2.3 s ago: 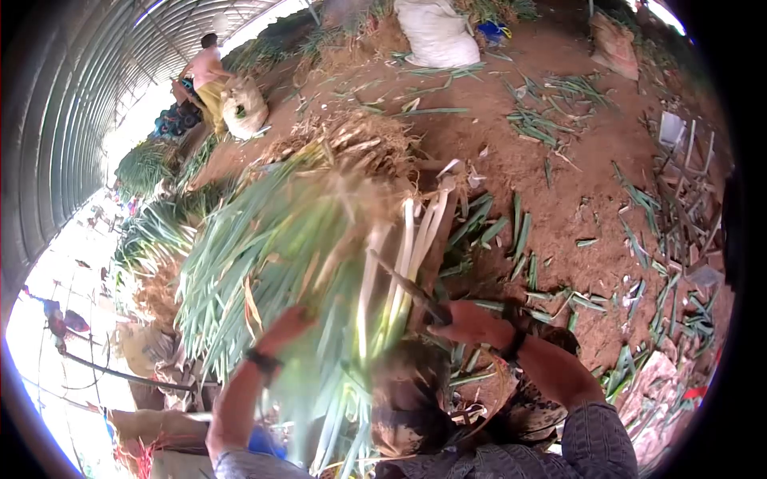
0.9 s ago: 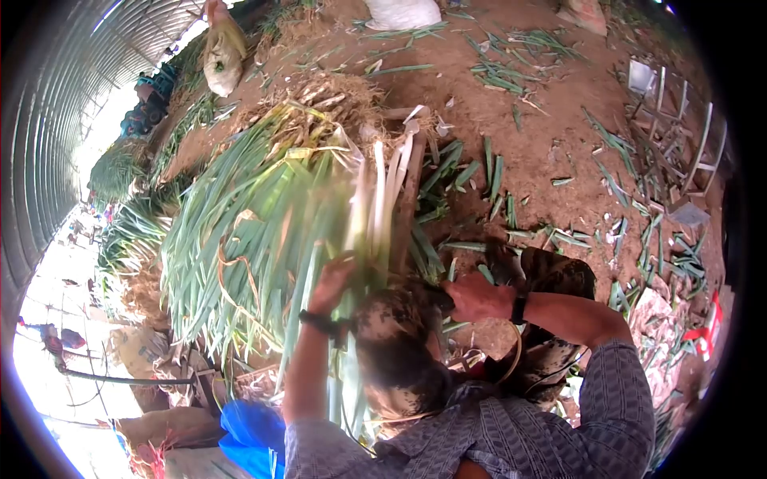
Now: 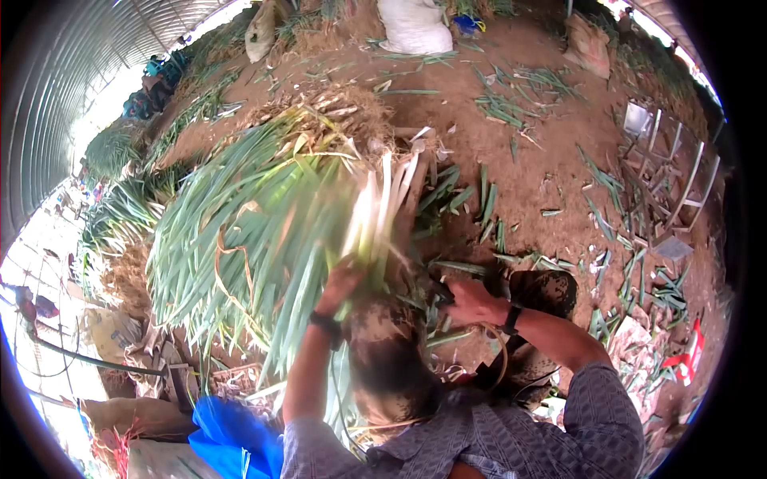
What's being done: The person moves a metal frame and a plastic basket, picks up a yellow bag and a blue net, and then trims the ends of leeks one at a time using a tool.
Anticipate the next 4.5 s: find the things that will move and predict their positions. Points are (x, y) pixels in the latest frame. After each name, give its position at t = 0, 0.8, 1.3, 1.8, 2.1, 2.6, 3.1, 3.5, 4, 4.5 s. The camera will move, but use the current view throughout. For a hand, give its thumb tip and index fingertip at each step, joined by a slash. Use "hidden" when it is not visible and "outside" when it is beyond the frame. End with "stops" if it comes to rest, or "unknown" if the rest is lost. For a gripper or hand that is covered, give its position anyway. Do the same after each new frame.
dark-handled metal trimming tool: (431, 285) (411, 235) (410, 238) (403, 239) (398, 224) (382, 238) (412, 238) (364, 271) (418, 219) (454, 211)
single leek: hidden hidden (349, 254) (346, 246) (349, 248) (350, 260) (277, 319) (268, 290) (310, 254) (390, 282)
bunch of leeks: (363, 245) (357, 277) (354, 298) stops
left hand: (365, 275)/(359, 256) (348, 326)/(343, 314) (350, 281)/(341, 275) (341, 243)/(345, 249) (346, 261)/(338, 273) (354, 276)/(348, 284) (268, 347)/(268, 348) (265, 301)/(277, 304) (321, 258)/(322, 263) (387, 299)/(386, 291)
right hand: (444, 305)/(451, 293) (427, 267)/(442, 261) (425, 267)/(445, 267) (417, 264)/(437, 261) (409, 250)/(423, 250) (401, 260)/(406, 251) (437, 248)/(442, 241) (405, 287)/(407, 272) (435, 255)/(438, 245) (470, 260)/(485, 258)

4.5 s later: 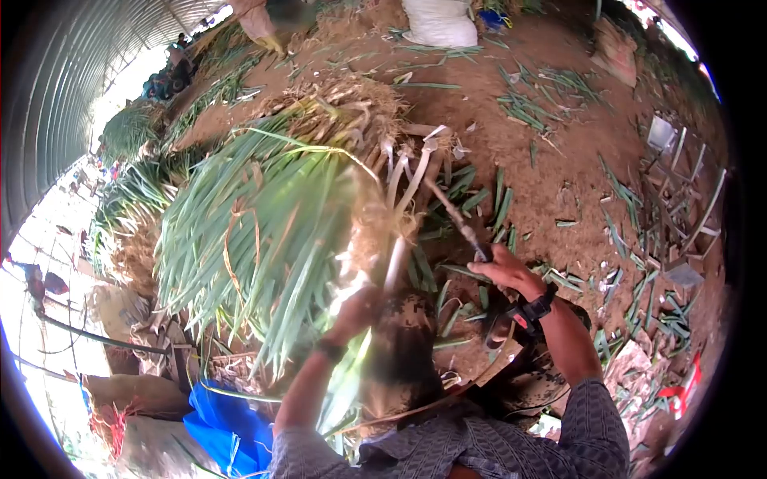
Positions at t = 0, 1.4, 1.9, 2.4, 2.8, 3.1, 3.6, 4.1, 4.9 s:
dark-handled metal trimming tool: (459, 222) (417, 267) (418, 272) (419, 256) (418, 250) (403, 260) (424, 284) (431, 281) (436, 271)
single leek: hidden (340, 273) (341, 272) (318, 255) (340, 257) (340, 257) (332, 279) (340, 277) (341, 281)
left hand: (383, 305)/(383, 296) (345, 307)/(339, 295) (333, 303)/(333, 293) (316, 289)/(312, 282) (333, 291)/(341, 286) (335, 298)/(343, 302) (331, 317)/(328, 313) (346, 322)/(347, 310) (350, 319)/(348, 306)
right hand: (470, 275)/(486, 274) (445, 297)/(458, 284) (446, 300)/(453, 286) (443, 289)/(444, 268) (443, 278)/(456, 267) (435, 279)/(444, 271) (463, 310)/(462, 287) (464, 310)/(475, 293) (458, 305)/(467, 288)

